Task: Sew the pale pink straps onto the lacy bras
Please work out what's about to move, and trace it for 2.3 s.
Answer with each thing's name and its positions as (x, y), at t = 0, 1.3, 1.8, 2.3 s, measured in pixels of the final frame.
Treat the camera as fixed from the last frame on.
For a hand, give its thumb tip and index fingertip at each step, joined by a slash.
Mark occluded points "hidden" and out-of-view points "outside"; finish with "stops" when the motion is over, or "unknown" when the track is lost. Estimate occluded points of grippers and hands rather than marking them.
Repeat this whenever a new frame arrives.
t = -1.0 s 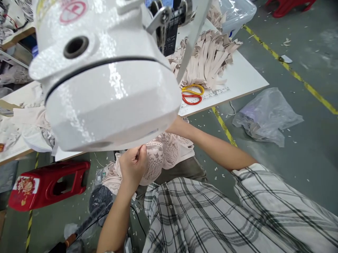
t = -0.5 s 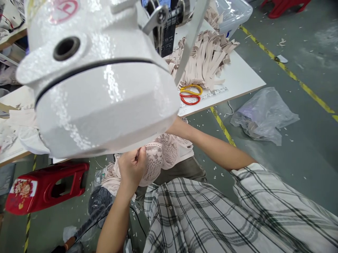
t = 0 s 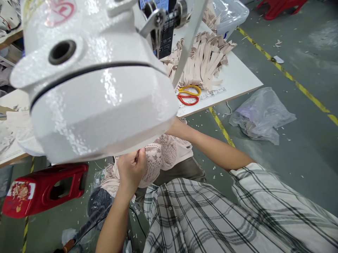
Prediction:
left hand: (142, 148)/(144, 143) (133, 151)/(134, 148) (132, 151)/(134, 152) (149, 160)/(147, 165)

